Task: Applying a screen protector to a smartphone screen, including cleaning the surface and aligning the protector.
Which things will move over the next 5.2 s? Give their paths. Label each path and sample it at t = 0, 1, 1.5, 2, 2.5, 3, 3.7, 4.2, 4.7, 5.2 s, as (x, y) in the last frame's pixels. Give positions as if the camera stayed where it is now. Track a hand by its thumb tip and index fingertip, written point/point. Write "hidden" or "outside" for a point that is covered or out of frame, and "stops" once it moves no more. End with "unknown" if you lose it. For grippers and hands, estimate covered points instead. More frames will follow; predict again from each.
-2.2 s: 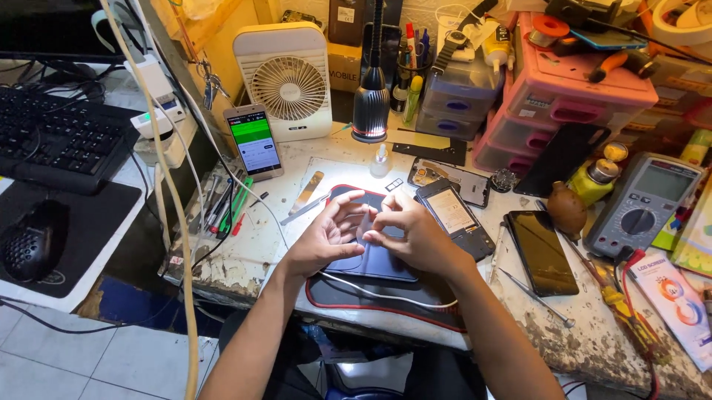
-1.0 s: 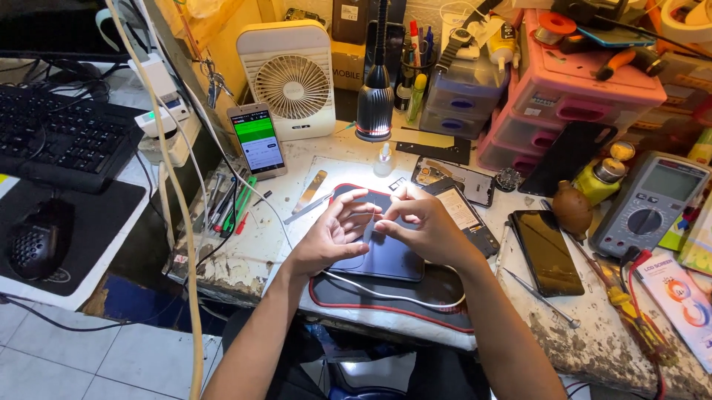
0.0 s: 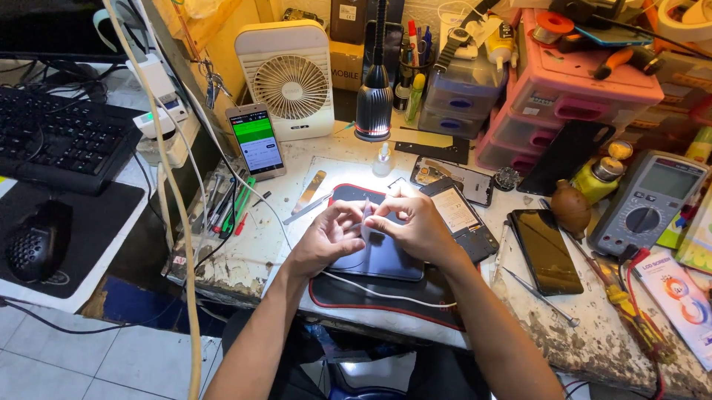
right hand: (368, 220)/(373, 224) (369, 222)/(375, 225) (387, 215)/(389, 223) (373, 212)/(375, 217) (379, 214)/(380, 222) (381, 216)/(382, 223) (373, 213)/(376, 220) (385, 211)/(388, 223) (373, 214)/(377, 222) (371, 215)/(376, 222)

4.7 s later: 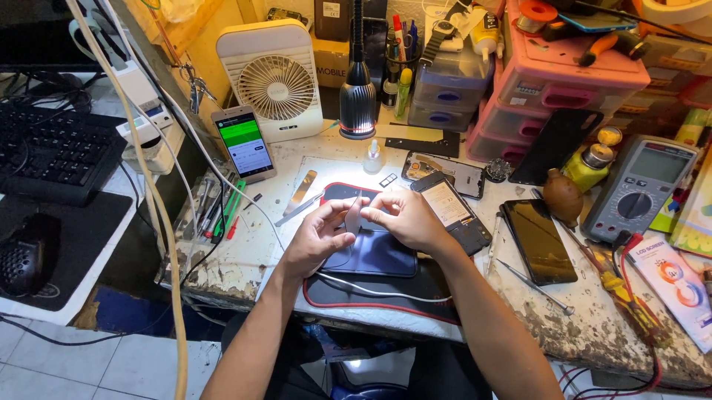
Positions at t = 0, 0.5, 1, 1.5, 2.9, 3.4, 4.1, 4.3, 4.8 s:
right hand: (362, 213)/(367, 220) (361, 213)/(366, 220) (361, 215)/(366, 223) (374, 204)/(376, 217) (362, 214)/(366, 221) (374, 212)/(377, 223) (358, 222)/(363, 229) stops

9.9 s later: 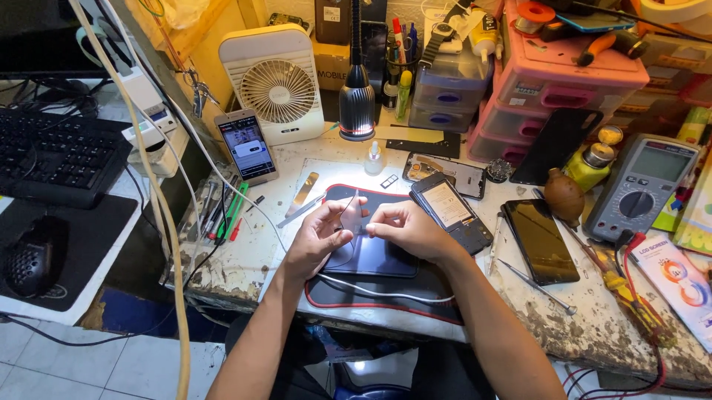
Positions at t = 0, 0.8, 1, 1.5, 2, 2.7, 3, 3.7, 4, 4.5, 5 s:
right hand: (366, 228)/(366, 237) (359, 231)/(361, 238) (360, 230)/(360, 237) (358, 229)/(362, 236) (376, 215)/(375, 226) (399, 248)/(405, 261) (386, 250)/(391, 259) (386, 251)/(392, 261) (380, 252)/(385, 264) (371, 254)/(379, 263) (378, 235)/(390, 241)

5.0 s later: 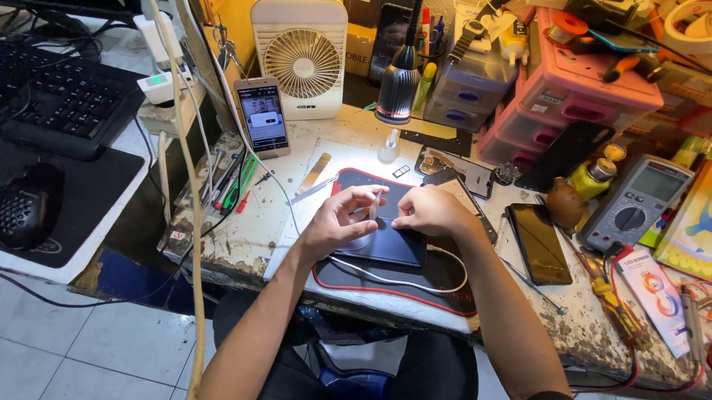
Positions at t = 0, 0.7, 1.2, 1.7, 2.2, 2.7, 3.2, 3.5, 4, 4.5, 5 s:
clear glass screen protector: (374, 208) (373, 208) (373, 207) (375, 206) (376, 208) (376, 208) (377, 208) (376, 207) (377, 208) (380, 215) (394, 226)
left hand: (378, 228)/(379, 205) (376, 228)/(378, 205) (377, 228)/(379, 205) (377, 229)/(379, 205) (379, 230)/(381, 205) (379, 230)/(381, 206) (379, 231)/(381, 205) (378, 230)/(380, 206) (377, 231)/(380, 205) (385, 239)/(385, 208) (399, 254)/(395, 196)
right hand: (396, 223)/(407, 229) (394, 214)/(402, 220) (399, 227)/(408, 236) (409, 231)/(418, 239) (412, 235)/(420, 246) (425, 249)/(431, 261) (431, 243)/(437, 255) (426, 224)/(436, 232) (410, 224)/(419, 232) (431, 198)/(427, 195) (403, 254)/(414, 186)

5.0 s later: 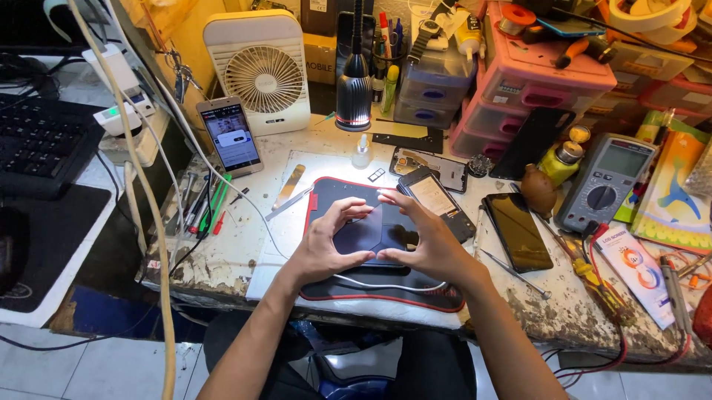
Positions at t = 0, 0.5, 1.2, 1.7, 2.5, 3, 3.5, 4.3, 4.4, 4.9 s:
clear glass screen protector: (367, 231) (370, 237) (359, 245) (355, 240) (355, 242) (356, 242) (355, 243) (355, 255) (355, 253) (368, 237)
dark blue smartphone with charging cable: (363, 243) (363, 243) (358, 247) (356, 246) (356, 246) (356, 246) (356, 247) (355, 264) (356, 262) (369, 239)
left hand: (375, 258)/(366, 201) (376, 260)/(372, 205) (293, 261)/(320, 247) (289, 275)/(319, 248) (302, 256)/(320, 246) (302, 266)/(325, 237) (309, 265)/(326, 244) (340, 304)/(339, 243) (332, 293)/(330, 232) (328, 285)/(327, 215)
right hand: (379, 258)/(382, 189) (380, 259)/(395, 186) (392, 262)/(411, 193) (386, 258)/(411, 187) (385, 257)/(413, 186) (386, 257)/(413, 189) (387, 258)/(412, 191) (389, 262)/(415, 191) (389, 262)/(416, 191) (393, 253)/(436, 186)

